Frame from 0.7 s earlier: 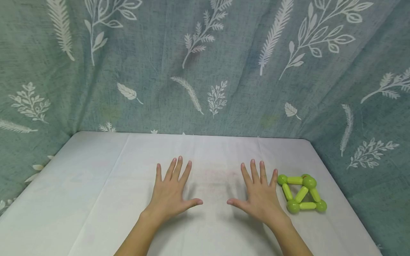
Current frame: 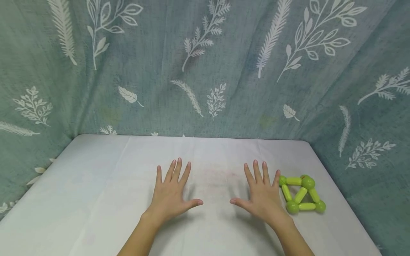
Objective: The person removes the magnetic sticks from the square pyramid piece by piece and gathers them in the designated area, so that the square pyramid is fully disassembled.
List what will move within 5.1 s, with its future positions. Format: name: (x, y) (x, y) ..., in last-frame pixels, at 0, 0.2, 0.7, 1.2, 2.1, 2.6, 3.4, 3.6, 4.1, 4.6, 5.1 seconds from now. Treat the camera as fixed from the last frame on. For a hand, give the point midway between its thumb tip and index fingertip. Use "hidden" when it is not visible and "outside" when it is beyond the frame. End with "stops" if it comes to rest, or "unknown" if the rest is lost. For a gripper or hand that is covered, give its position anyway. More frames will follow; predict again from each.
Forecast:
green magnetic stick-and-ball frame: (302, 196) (302, 196) (302, 196) (302, 196) (301, 195) (287, 192) (262, 193) (256, 193) (236, 196) (218, 208) (217, 211)
green magnetic ball: (308, 183) (308, 183) (308, 183) (308, 183) (308, 183) (294, 181) (267, 181) (260, 181) (238, 185) (219, 195) (219, 195)
red magnetic stick: hidden hidden hidden hidden hidden hidden hidden hidden (245, 180) (227, 191) (226, 192)
lime green magnetic stick: (315, 196) (315, 196) hidden hidden (314, 196) (300, 193) (273, 194) (266, 194) (246, 197) (226, 209) (225, 207)
lime green magnetic stick: (300, 195) (300, 195) (300, 195) (300, 195) (300, 195) (285, 192) (258, 193) (251, 192) (231, 196) (210, 208) (209, 209)
lime green magnetic stick: (294, 181) (294, 181) (294, 181) (294, 181) (294, 181) (281, 179) (257, 179) (249, 179) (228, 183) (211, 191) hidden
left hand: (190, 181) (195, 180) (215, 181) (239, 184) (283, 198) (271, 201) (245, 201) (238, 201) (218, 207) (197, 219) (212, 196)

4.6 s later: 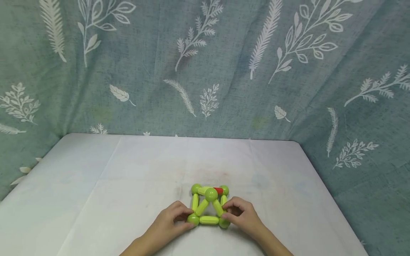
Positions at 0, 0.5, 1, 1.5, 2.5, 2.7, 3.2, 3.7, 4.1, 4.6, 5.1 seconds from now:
green magnetic ball: (211, 194) (210, 194) (203, 193) (202, 195) (205, 198) (206, 198) (205, 198) (211, 201) (208, 199) (201, 192) (175, 180)
red magnetic stick: (218, 191) (217, 191) (213, 190) (208, 189) (198, 196) (198, 197) (197, 196) (196, 208) stops
lime green magnetic stick: (218, 208) (217, 206) (220, 205) (220, 203) (217, 192) (215, 191) (210, 186) (205, 190) (203, 190) (200, 189) (197, 188)
lime green magnetic stick: (202, 207) (200, 208) (199, 210) (200, 213) (212, 211) (215, 211) (219, 204) (222, 198) (221, 196) (219, 193) (218, 190)
lime green magnetic stick: (202, 191) hidden hidden hidden (193, 211) (196, 214) (198, 215) (211, 218) (210, 216) (215, 214) (215, 212)
left hand: (189, 218) (204, 196) (198, 194) (199, 194) (201, 199) (200, 199) (199, 198) (203, 201) (203, 200) (197, 195) (171, 180)
right hand: (215, 211) (207, 208) (209, 206) (212, 209) (204, 213) (208, 212) (212, 213) (216, 202) (208, 213) (207, 219) (205, 223)

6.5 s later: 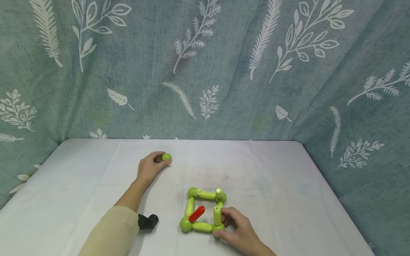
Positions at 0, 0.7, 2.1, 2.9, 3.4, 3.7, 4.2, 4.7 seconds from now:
red magnetic stick: (197, 214) (197, 214) (196, 211) (177, 192) (163, 184) (164, 175) stops
left hand: (160, 157) (159, 155) (191, 216) (175, 193) (160, 185) (159, 176) (158, 178) (177, 187)

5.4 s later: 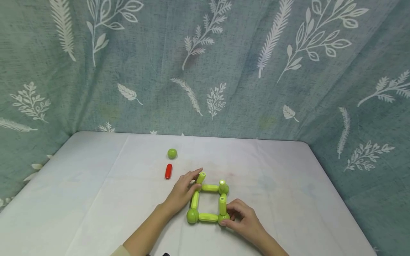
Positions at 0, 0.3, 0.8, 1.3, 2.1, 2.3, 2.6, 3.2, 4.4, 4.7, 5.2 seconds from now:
green magnetic stick-and-ball frame: (209, 203) (209, 203) (208, 205) (208, 205) (208, 205) (208, 205) (208, 205) (208, 205) (206, 214) (211, 214) (216, 216)
lime green magnetic stick: (201, 178) (201, 175) (193, 166) (181, 171) (158, 168) (157, 168) stops
lime green magnetic stick: (222, 185) (222, 185) (220, 185) (221, 185) (221, 185) (221, 185) (221, 185) (221, 185) (210, 189) (205, 190) (206, 193)
lime green magnetic stick: (223, 206) (223, 206) (222, 206) (222, 206) (222, 206) (222, 206) (222, 206) (222, 206) (223, 206) (225, 199) (226, 197)
left hand: (195, 178) (194, 173) (188, 164) (176, 170) (154, 167) (152, 168) (151, 169) (148, 168) (203, 189) (201, 193) (201, 198)
right hand: (214, 217) (214, 216) (214, 217) (214, 217) (215, 216) (214, 216) (215, 216) (215, 216) (218, 212) (222, 202) (224, 198)

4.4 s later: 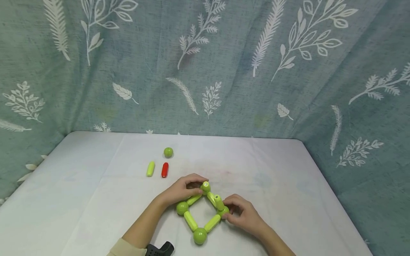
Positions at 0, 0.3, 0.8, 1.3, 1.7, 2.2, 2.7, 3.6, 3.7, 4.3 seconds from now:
green magnetic stick-and-ball frame: (202, 211) (207, 212) (212, 213) (212, 214) (212, 214) (212, 214) (212, 214) (211, 214) (209, 215) (205, 218)
lime green magnetic stick: (206, 186) (201, 188) (202, 191) (203, 189) (194, 173) (167, 175) (137, 171) stops
lime green magnetic stick: (219, 203) (220, 196) (222, 194) (222, 194) (221, 194) (221, 194) (221, 194) (221, 194) (217, 194) (211, 196)
left hand: (199, 187) (197, 191) (197, 196) (197, 195) (190, 173) (163, 175) (135, 171) (135, 164) (141, 167) (179, 204)
right hand: (214, 210) (218, 200) (220, 196) (219, 196) (219, 196) (219, 195) (219, 196) (218, 197) (216, 198) (212, 212)

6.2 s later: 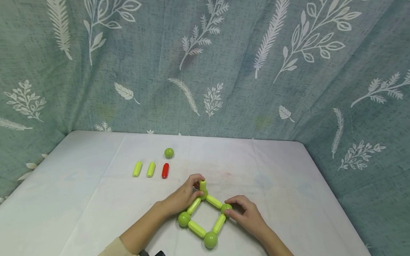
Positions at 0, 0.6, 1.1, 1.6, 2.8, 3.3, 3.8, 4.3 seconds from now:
lime green magnetic stick: (203, 187) (195, 176) (179, 184) (143, 177) (123, 167) stops
left hand: (196, 185) (189, 176) (173, 184) (138, 177) (116, 167) (123, 186) (157, 205) (180, 222)

